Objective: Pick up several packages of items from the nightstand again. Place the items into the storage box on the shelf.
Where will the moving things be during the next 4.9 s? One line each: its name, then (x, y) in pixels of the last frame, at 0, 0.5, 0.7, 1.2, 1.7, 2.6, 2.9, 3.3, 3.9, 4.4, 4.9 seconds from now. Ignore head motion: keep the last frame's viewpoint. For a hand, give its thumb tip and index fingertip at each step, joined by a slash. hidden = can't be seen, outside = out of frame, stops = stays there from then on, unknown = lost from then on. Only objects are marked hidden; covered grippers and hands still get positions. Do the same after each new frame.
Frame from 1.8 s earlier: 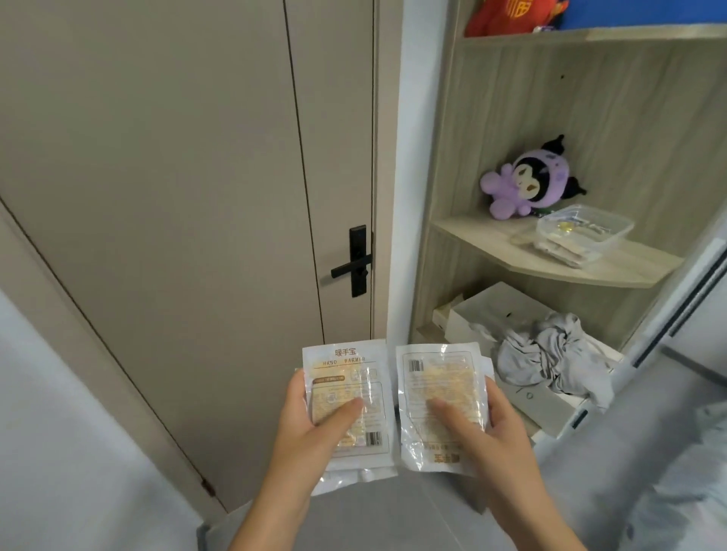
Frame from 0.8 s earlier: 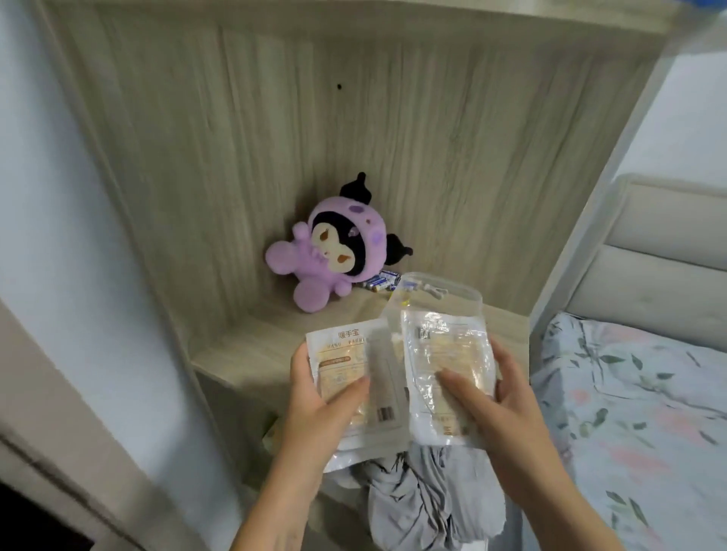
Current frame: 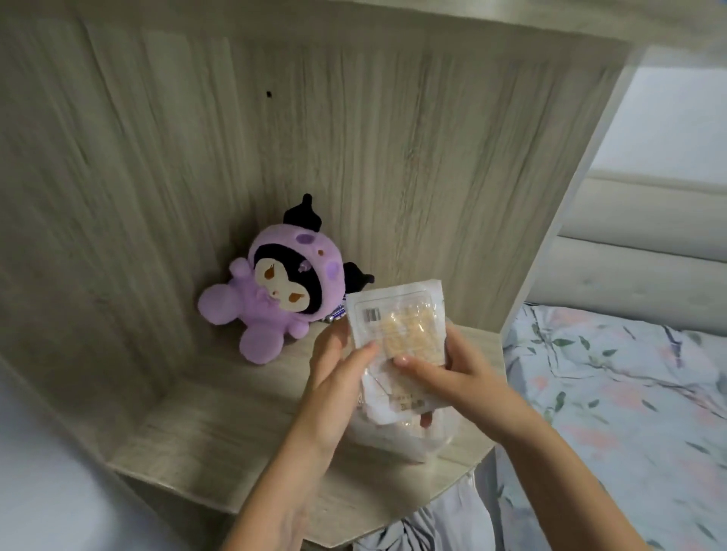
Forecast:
stack of white hand-warmer packets: (381, 429) (409, 413) (415, 413) (416, 409) (366, 403) hidden hidden hidden hidden hidden hidden
stack of white hand-warmer packets: (400, 348) (400, 355) (398, 360) (394, 363) (399, 366) hidden hidden hidden hidden hidden hidden
left hand: (377, 344)/(376, 316) (393, 415)/(387, 421) (394, 418)/(389, 425) (392, 416)/(384, 428) (465, 428)/(469, 418) unknown
right hand: (395, 358)/(393, 330) (399, 365)/(394, 326) (404, 364)/(396, 346) (384, 354)/(389, 341) (536, 380)/(529, 362) unknown

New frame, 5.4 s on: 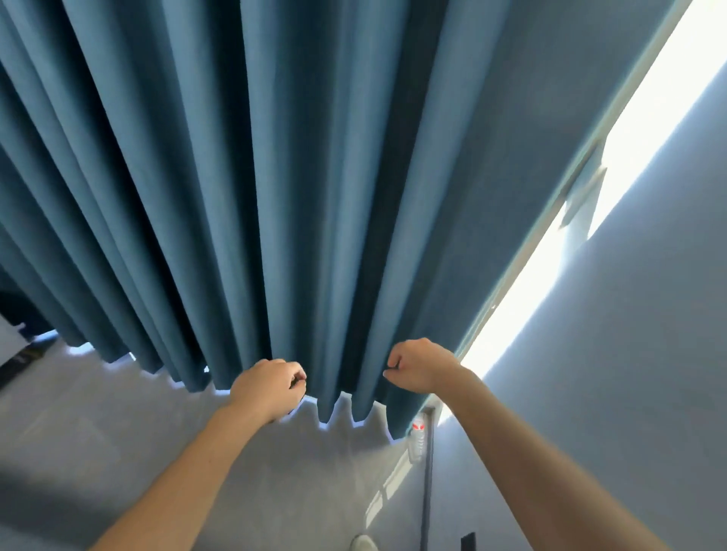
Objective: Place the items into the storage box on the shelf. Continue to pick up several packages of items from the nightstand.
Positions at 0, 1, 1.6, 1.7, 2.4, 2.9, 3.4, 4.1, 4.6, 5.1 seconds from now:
left hand: (300, 376)/(306, 376) outside outside outside outside outside outside outside outside outside
right hand: (389, 372)/(395, 376) (51, 247)/(52, 252) outside outside outside outside outside outside outside outside

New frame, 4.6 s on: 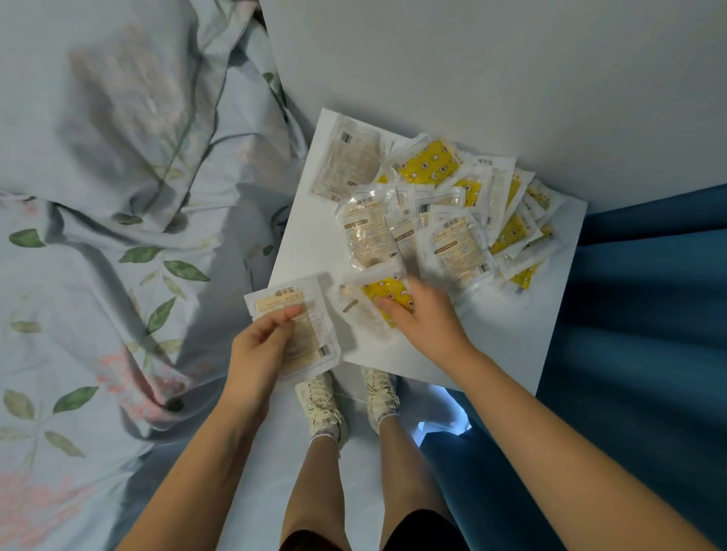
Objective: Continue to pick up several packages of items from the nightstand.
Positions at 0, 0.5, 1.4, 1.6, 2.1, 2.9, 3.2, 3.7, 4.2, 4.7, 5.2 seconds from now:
white and beige hand-warmer packet: (293, 329) (344, 296) (336, 305) (328, 304) (296, 338) hidden hidden hidden hidden hidden hidden
yellow patterned hand-warmer packet: (381, 300) (391, 317) (366, 334) (366, 331) (342, 406) hidden hidden hidden hidden hidden hidden
white and beige hand-warmer packet: (457, 251) (457, 251) (469, 249) (475, 264) (400, 364) hidden hidden hidden hidden hidden hidden
left hand: (292, 320)/(304, 307) (370, 284)/(373, 286) (359, 308)/(356, 306) (360, 304)/(357, 302) (306, 323)/(368, 312) unknown
right hand: (375, 297)/(385, 290) (381, 302)/(378, 284) (456, 264)/(473, 246) (481, 250)/(469, 245) (405, 380)/(403, 295) unknown

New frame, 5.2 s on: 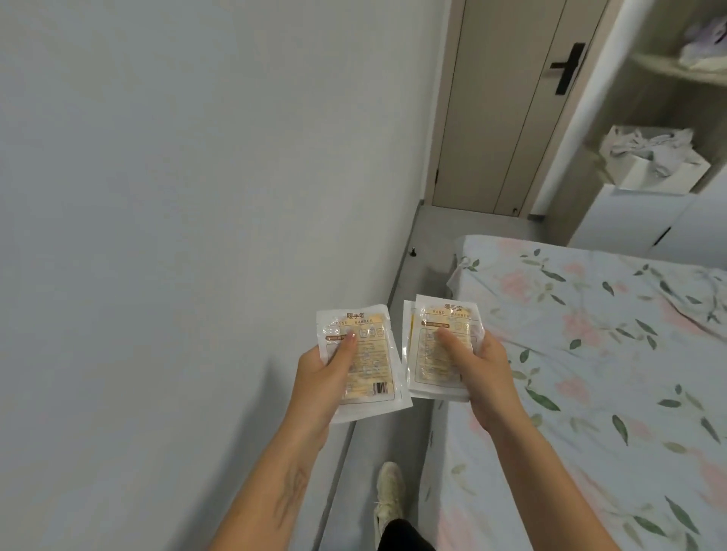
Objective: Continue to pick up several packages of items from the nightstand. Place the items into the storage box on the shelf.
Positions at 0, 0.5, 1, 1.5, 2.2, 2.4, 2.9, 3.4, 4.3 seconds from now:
white and beige hand-warmer packet: (361, 360) (436, 178) (469, 123) (475, 93) (504, 68) (518, 61) (590, 51) (674, 38) outside
yellow patterned hand-warmer packet: (410, 348) (475, 184) (502, 131) (505, 101) (521, 80) (533, 73) (603, 64) (681, 46) outside
white and beige hand-warmer packet: (444, 345) (501, 175) (521, 122) (520, 92) (533, 73) (544, 66) (613, 57) (689, 40) outside
left hand: (354, 334)/(366, 339) (434, 158)/(440, 167) (469, 109)/(473, 115) (474, 82)/(478, 87) (506, 62)/(508, 66) (521, 57)/(522, 60) (595, 53)/(596, 54) (682, 44)/(685, 47) outside
right hand: (441, 330)/(437, 322) (502, 170)/(500, 169) (522, 120)/(522, 120) (521, 93)/(520, 94) (535, 74)/(534, 74) (547, 67)/(546, 68) (618, 58)/(618, 60) (695, 40)/(695, 43) outside

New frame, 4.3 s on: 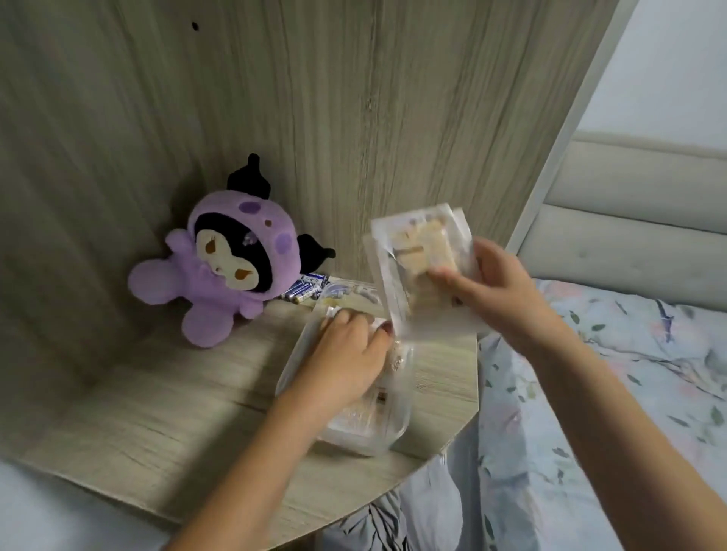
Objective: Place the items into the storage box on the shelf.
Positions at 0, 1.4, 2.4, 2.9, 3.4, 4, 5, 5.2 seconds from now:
white and beige hand-warmer packet: (361, 341) (380, 357) (366, 364) (366, 364) (366, 364) hidden hidden hidden
white and beige hand-warmer packet: (425, 270) (377, 319) (377, 309) (388, 315) (375, 317) hidden hidden hidden
left hand: (377, 318)/(376, 311) (369, 341)/(370, 332) (374, 276)/(369, 283) (384, 302)/(381, 292) (618, 549)/(599, 516) unknown
right hand: (429, 267)/(437, 260) (382, 299)/(395, 260) (526, 457)/(520, 436) (493, 415)/(486, 397) outside unknown

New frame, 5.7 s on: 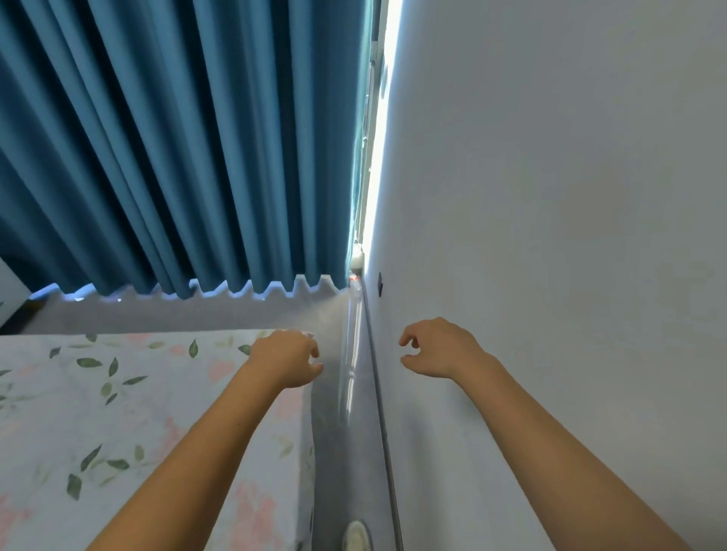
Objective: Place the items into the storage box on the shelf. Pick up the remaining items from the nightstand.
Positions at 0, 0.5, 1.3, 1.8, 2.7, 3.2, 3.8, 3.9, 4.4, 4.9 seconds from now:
left hand: (325, 359)/(319, 348) (328, 236)/(324, 236) (280, 152)/(278, 157) (236, 142)/(229, 142) (21, 161)/(14, 167) outside outside outside outside outside
right hand: (405, 356)/(399, 342) (384, 222)/(381, 219) (323, 145)/(321, 145) (265, 128)/(258, 125) (51, 137)/(38, 140) outside outside outside outside outside

